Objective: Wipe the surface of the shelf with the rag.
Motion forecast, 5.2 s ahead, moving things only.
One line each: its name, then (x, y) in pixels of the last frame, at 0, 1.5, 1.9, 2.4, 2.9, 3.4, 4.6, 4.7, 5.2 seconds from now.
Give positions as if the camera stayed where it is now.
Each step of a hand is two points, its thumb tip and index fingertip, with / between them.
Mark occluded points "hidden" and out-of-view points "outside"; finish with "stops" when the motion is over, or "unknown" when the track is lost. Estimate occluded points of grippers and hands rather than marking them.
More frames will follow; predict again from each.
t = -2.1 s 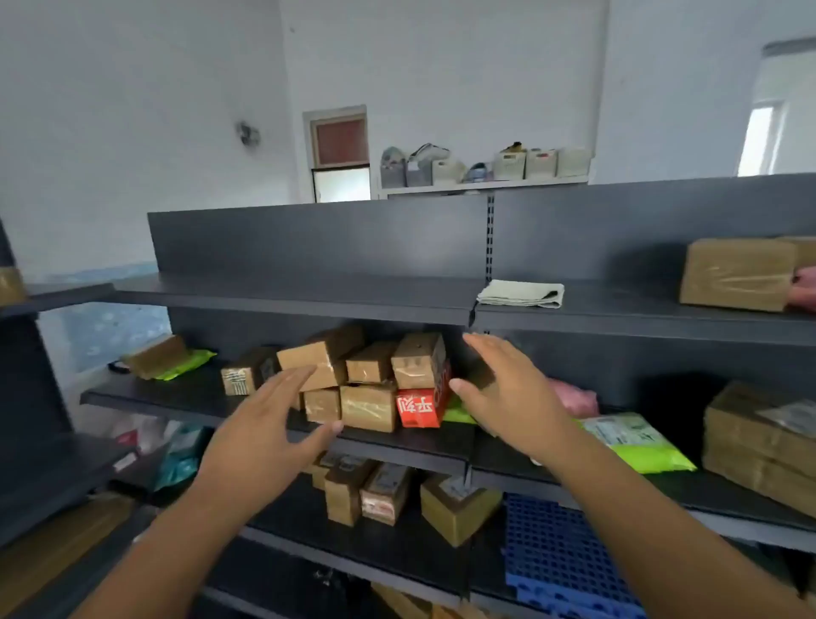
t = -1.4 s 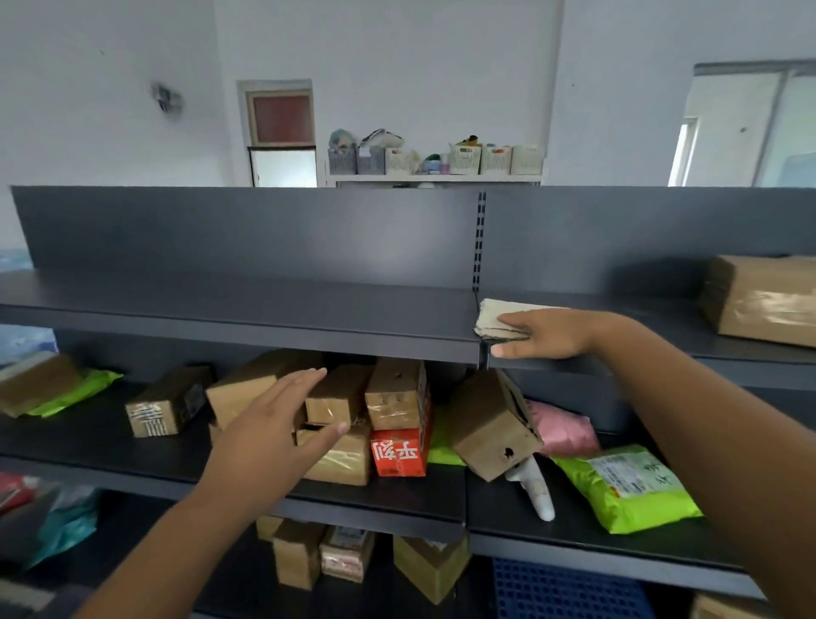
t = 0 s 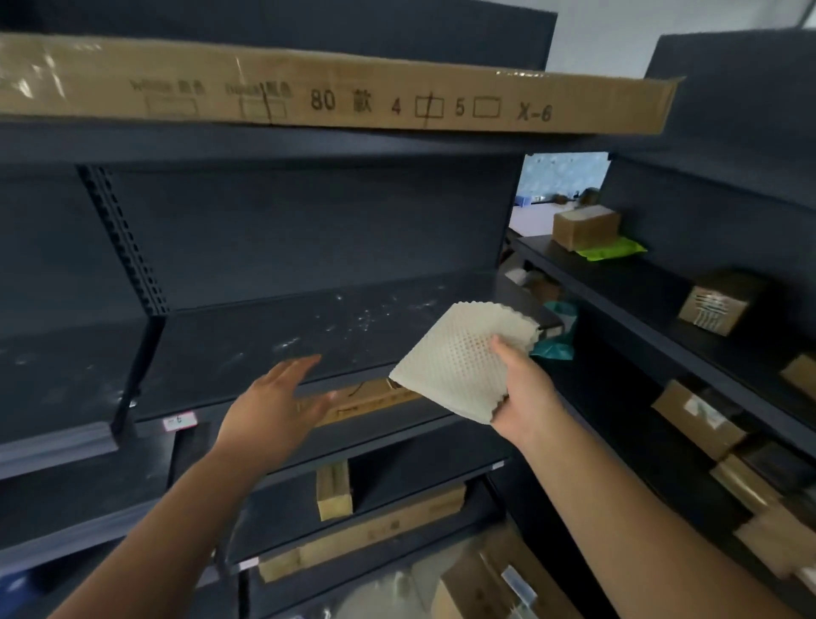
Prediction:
folded off-white rag: (464, 359) (479, 270) (315, 293) (422, 258) (220, 290) (405, 313) (196, 350) (118, 347) (255, 291)
left hand: (336, 391)/(318, 351) (289, 375)/(290, 375) (294, 376)/(289, 369) (294, 378)/(288, 368) (216, 418)/(220, 400) (159, 418)/(164, 399) (81, 431)/(95, 415) (80, 433)/(94, 417) (76, 445)/(92, 416)
right hand: (487, 337)/(481, 339) (469, 276)/(470, 278) (317, 298)/(312, 300) (415, 266)/(415, 265) (235, 284)/(233, 289) (404, 325)/(406, 323) (189, 367)/(186, 358) (127, 360)/(126, 352) (257, 305)/(257, 295)

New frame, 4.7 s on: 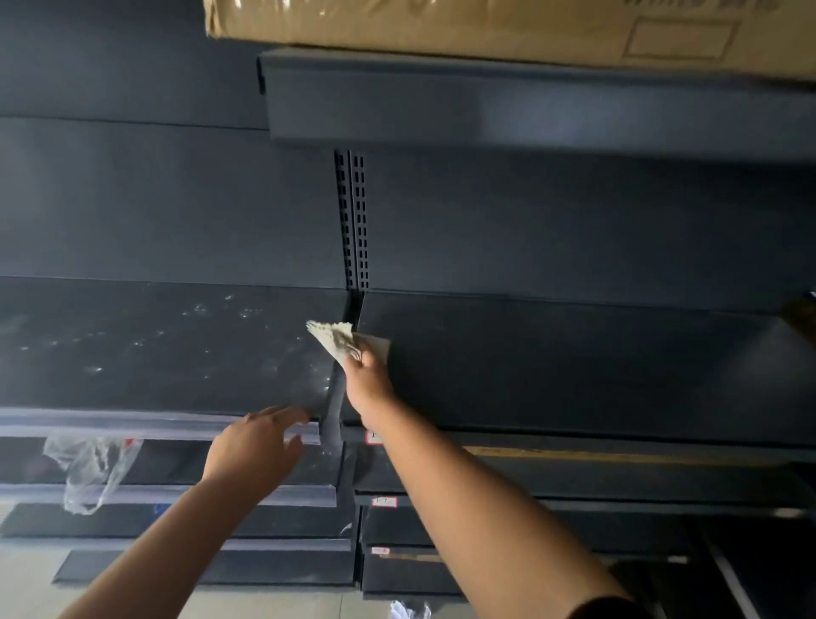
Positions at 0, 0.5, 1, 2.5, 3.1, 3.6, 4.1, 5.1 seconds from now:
folded off-white rag: (348, 347) (489, 302) (287, 318) (318, 340) (267, 287) (142, 352) (200, 283) (190, 292)
left hand: (298, 432)/(311, 414) (294, 444)/(308, 412) (210, 441)/(227, 405) (81, 413)/(90, 415) (77, 422)/(93, 407) outside/(3, 412) outside outside
right hand: (346, 354)/(342, 342) (472, 312)/(471, 297) (311, 305)/(302, 303) (296, 346)/(299, 330) (268, 283)/(278, 263) (111, 367)/(121, 345) (205, 291)/(219, 266) (200, 294)/(211, 271)

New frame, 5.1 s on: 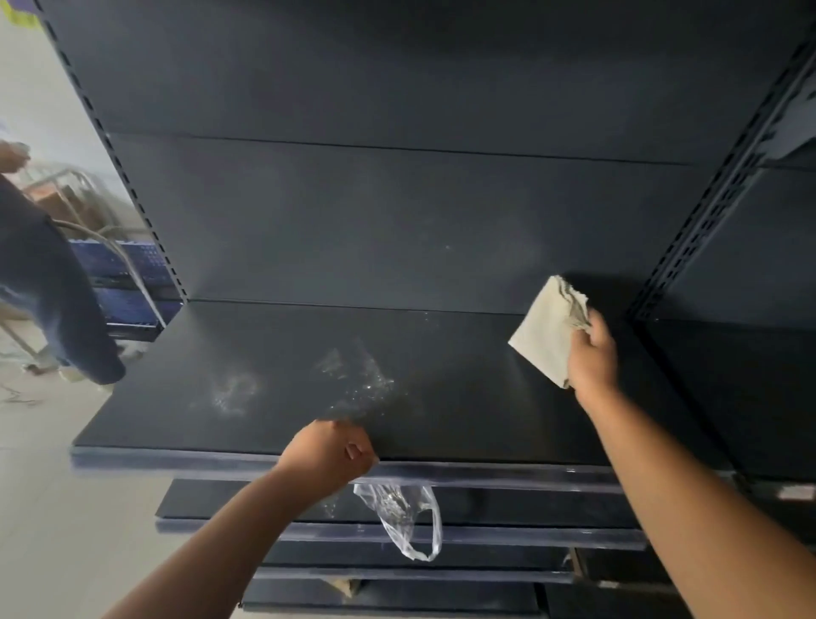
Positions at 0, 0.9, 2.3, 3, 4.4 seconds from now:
folded off-white rag: (551, 331) (337, 307) (434, 336) (282, 311) (219, 343)
left hand: (369, 458)/(369, 464) (311, 447)/(310, 451) (152, 469)/(167, 458) (150, 468)/(165, 460) outside/(6, 490)
right hand: (579, 334)/(576, 309) (352, 304)/(348, 291) (418, 349)/(418, 326) (292, 307)/(293, 288) (237, 340)/(235, 316)

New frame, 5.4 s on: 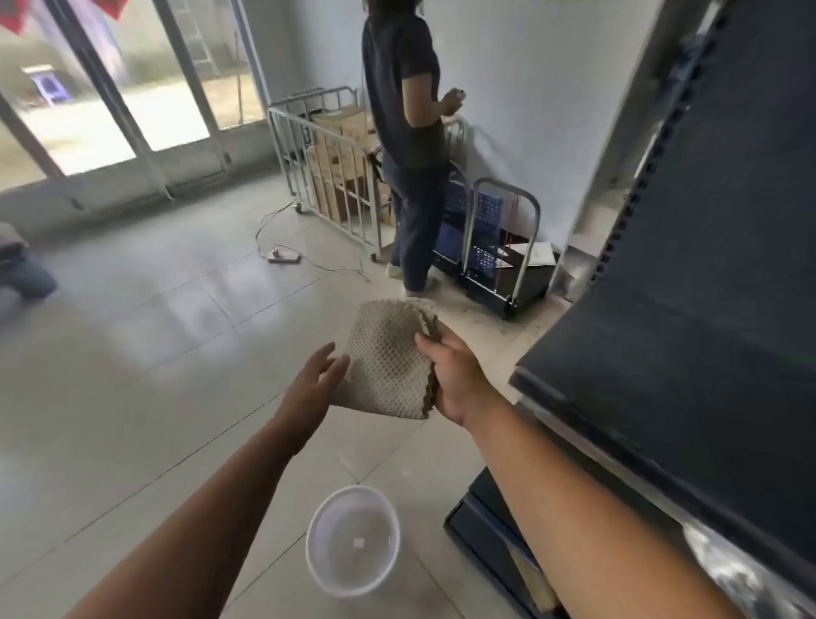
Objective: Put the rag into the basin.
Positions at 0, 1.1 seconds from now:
folded off-white rag: (386, 359) (314, 543)
left hand: (353, 355)/(344, 349) (286, 556)/(289, 545)
right hand: (415, 338)/(402, 318) (342, 541)/(337, 522)

